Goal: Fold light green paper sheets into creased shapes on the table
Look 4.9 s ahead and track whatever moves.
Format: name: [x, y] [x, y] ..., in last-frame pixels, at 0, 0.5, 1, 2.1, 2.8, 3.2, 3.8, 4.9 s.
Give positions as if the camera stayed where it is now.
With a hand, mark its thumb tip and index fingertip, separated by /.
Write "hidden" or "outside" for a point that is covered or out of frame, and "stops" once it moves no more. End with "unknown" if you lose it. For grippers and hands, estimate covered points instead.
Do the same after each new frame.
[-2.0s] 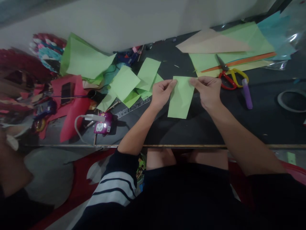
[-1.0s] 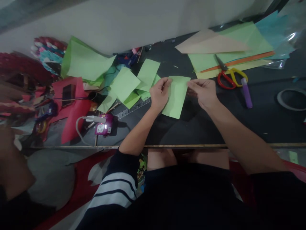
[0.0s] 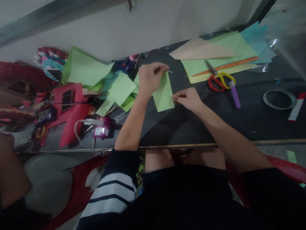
light green folded paper sheet: [164, 93] [164, 92] [177, 77] [174, 73] [176, 75] [176, 73] [176, 72] [181, 98]
left hand: [167, 64]/[164, 71] [152, 65]/[152, 71] [169, 85]/[168, 86] [171, 89]/[167, 97] [167, 90]/[166, 97] [166, 89]/[166, 95] [170, 97]/[177, 86] [174, 84]/[171, 95]
right hand: [168, 98]/[170, 99] [175, 81]/[176, 84] [173, 83]/[180, 90] [171, 92]/[178, 94] [170, 92]/[181, 92] [170, 91]/[181, 93] [167, 91]/[179, 93] [173, 86]/[170, 87]

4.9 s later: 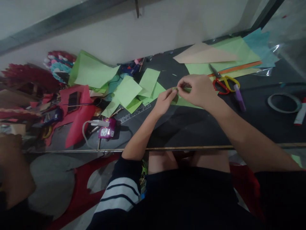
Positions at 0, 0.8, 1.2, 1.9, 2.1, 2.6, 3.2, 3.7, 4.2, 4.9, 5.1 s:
light green folded paper sheet: [185, 101] [181, 98] [177, 92] [182, 85] [183, 84] [180, 83] [181, 82] [176, 86] [176, 91] stops
left hand: [179, 87]/[176, 98] [166, 83]/[170, 86] [158, 77]/[162, 81] [177, 91]/[176, 97] [178, 93]/[177, 98] [174, 85]/[171, 97] [178, 90]/[172, 99] [173, 88]/[168, 98] [175, 90]/[167, 101] [169, 86]/[170, 95] [171, 89]/[173, 94]
right hand: [178, 89]/[175, 90] [185, 92]/[184, 92] [202, 89]/[201, 89] [180, 83]/[182, 89] [180, 85]/[182, 89] [175, 91]/[177, 94] [173, 92]/[178, 95] [169, 98]/[175, 100] [177, 86]/[182, 95] stops

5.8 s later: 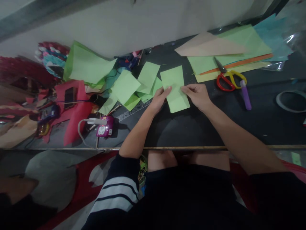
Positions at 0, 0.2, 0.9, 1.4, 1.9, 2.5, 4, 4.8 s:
light green folded paper sheet: [175, 89] [173, 89] [181, 97] [174, 85] [176, 87] [181, 87] [173, 84] [173, 76]
left hand: [172, 84]/[173, 89] [172, 83]/[171, 89] [175, 91]/[181, 91] [176, 86]/[173, 93] [181, 92]/[175, 84] [183, 91]/[182, 93] [172, 83]/[179, 87] [172, 80]/[169, 89]
right hand: [180, 87]/[181, 95] [184, 82]/[180, 89] [185, 87]/[176, 83] [171, 101]/[172, 85] [171, 101]/[171, 88] [173, 102]/[175, 89] [193, 75]/[184, 83] [170, 92]/[181, 94]

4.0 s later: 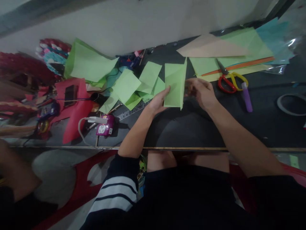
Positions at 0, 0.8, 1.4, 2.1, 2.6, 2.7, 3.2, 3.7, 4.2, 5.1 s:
light green folded paper sheet: [175, 85] [175, 76] [182, 77] [183, 76] [184, 73] [184, 73] [183, 77] [183, 74] [176, 78] [173, 79]
left hand: [173, 83]/[180, 88] [173, 80]/[170, 89] [179, 88]/[175, 95] [178, 83]/[175, 95] [179, 90]/[177, 97] [178, 89]/[177, 97] [179, 90]/[178, 96] [179, 90]/[176, 96] [177, 87]/[173, 92] [167, 79]/[165, 80]
right hand: [195, 76]/[186, 83] [172, 92]/[182, 95] [177, 90]/[183, 91] [180, 86]/[186, 89] [181, 83]/[191, 92] [180, 83]/[191, 93] [179, 84]/[187, 91] [180, 86]/[186, 89] [175, 97]/[181, 97] [171, 92]/[181, 98]

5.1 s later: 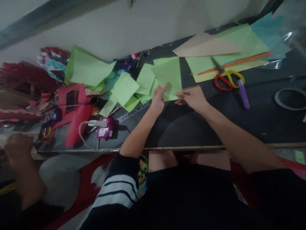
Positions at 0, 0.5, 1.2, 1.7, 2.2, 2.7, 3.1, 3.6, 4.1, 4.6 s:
light green folded paper sheet: [169, 79] [163, 89] [185, 74] [172, 90] [179, 99] [178, 96] [178, 94] [184, 86] [182, 93] [179, 95]
left hand: [163, 80]/[162, 81] [182, 86]/[186, 86] [156, 82]/[155, 85] [170, 79]/[166, 91] [176, 91]/[174, 98] [175, 88]/[172, 96] [174, 87]/[172, 94] [175, 91]/[174, 93] [175, 96]/[176, 93] [167, 82]/[164, 86]
right hand: [167, 93]/[178, 97] [183, 88]/[177, 85] [200, 77]/[195, 79] [173, 101]/[180, 101] [178, 82]/[184, 87] [184, 80]/[187, 85] [185, 79]/[187, 85] [195, 72]/[194, 76] [186, 90]/[179, 89] [187, 100]/[187, 105]

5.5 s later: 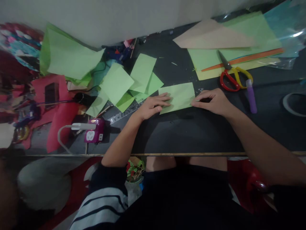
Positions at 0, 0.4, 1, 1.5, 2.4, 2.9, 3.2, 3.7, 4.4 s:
left hand: [164, 111]/[171, 107] [168, 108]/[165, 114] [166, 119]/[170, 113] [172, 109]/[171, 111] [169, 105]/[160, 109] [167, 102]/[159, 107] [166, 102]/[162, 107] [175, 115]/[183, 106] [185, 129]/[181, 103]
right hand: [188, 104]/[191, 105] [185, 105]/[188, 106] [188, 126]/[183, 114] [188, 107]/[192, 110] [188, 102]/[188, 104] [188, 100]/[184, 98] [189, 99]/[181, 92] [188, 99]/[181, 90] [182, 122]/[180, 103]

